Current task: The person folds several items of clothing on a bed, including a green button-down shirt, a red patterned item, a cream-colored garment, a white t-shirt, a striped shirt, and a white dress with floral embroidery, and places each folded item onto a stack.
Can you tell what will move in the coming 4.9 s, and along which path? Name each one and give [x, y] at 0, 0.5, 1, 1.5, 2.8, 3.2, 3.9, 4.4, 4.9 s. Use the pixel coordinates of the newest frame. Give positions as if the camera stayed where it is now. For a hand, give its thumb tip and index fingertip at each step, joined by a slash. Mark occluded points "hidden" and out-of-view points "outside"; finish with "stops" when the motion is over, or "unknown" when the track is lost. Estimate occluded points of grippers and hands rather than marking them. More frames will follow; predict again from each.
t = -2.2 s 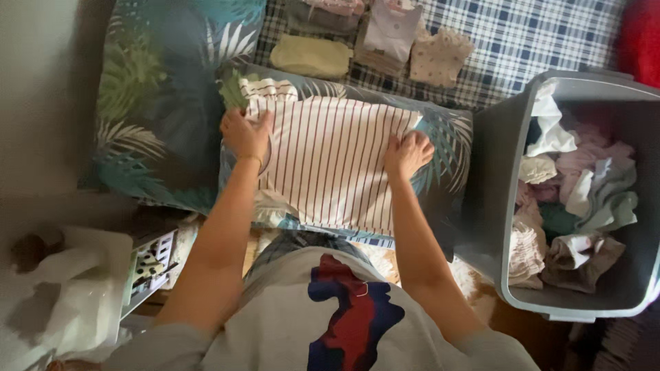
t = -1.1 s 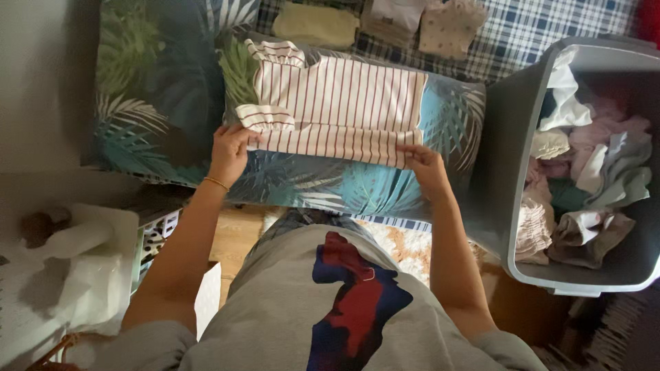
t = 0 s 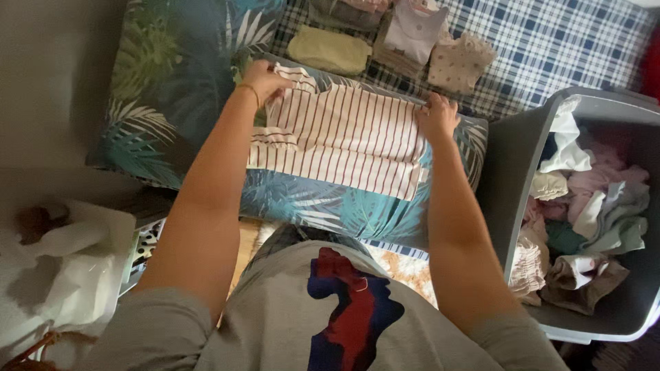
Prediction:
white shirt with red stripes: [340, 136] [339, 154] [343, 155] [335, 157] [293, 141] [295, 143] [343, 145] [347, 137] [354, 142]
left hand: [288, 79]/[277, 72] [258, 134]/[262, 129] [318, 151]/[314, 124] [376, 196]/[379, 168] [329, 162]/[318, 145] [291, 157]/[305, 148] [302, 143]/[307, 132] [355, 159]/[344, 123] [346, 144]/[327, 114]
right hand: [424, 111]/[434, 93] [420, 181]/[415, 175] [374, 152]/[396, 132] [399, 172]/[409, 163] [312, 154]/[317, 139] [316, 152]/[316, 143] [338, 181]/[323, 163] [351, 154]/[366, 129] [363, 161]/[375, 153]

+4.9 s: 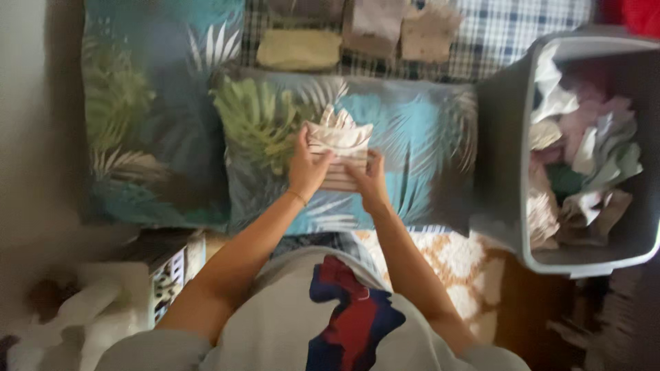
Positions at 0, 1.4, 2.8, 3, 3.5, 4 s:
white shirt with red stripes: [338, 149] outside outside stops
cream dress with colorful crochet squares: [544, 134] hidden [591, 89] [558, 70] [403, 113] [396, 86]
left hand: [330, 154]/[304, 127] outside [542, 131]/[562, 64] [516, 97]/[545, 27] [353, 44]/[359, 31] [430, 34]/[448, 20]
right hand: [352, 166]/[362, 154] outside [572, 81]/[590, 64] [545, 72]/[596, 32] [521, 47]/[527, 23] [435, 64]/[460, 19]

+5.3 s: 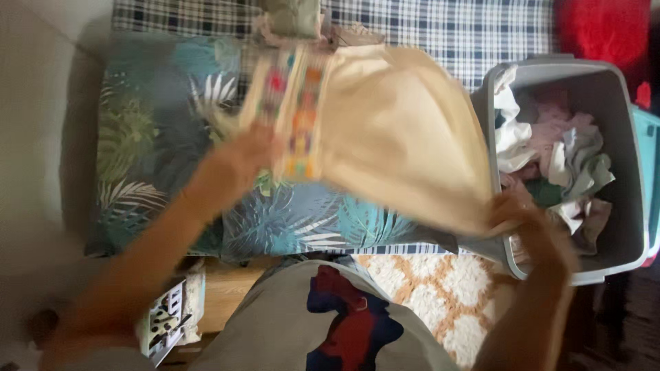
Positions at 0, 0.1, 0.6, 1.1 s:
cream dress with colorful crochet squares: [376, 129] [367, 152] [342, 171] [336, 172]
left hand: [256, 156]/[280, 142] [260, 192]/[281, 182] [273, 135]/[254, 125] [266, 139]/[261, 137]
right hand: [495, 225]/[489, 214] [448, 250]/[442, 243] [414, 135]/[432, 137] [412, 154]/[409, 148]

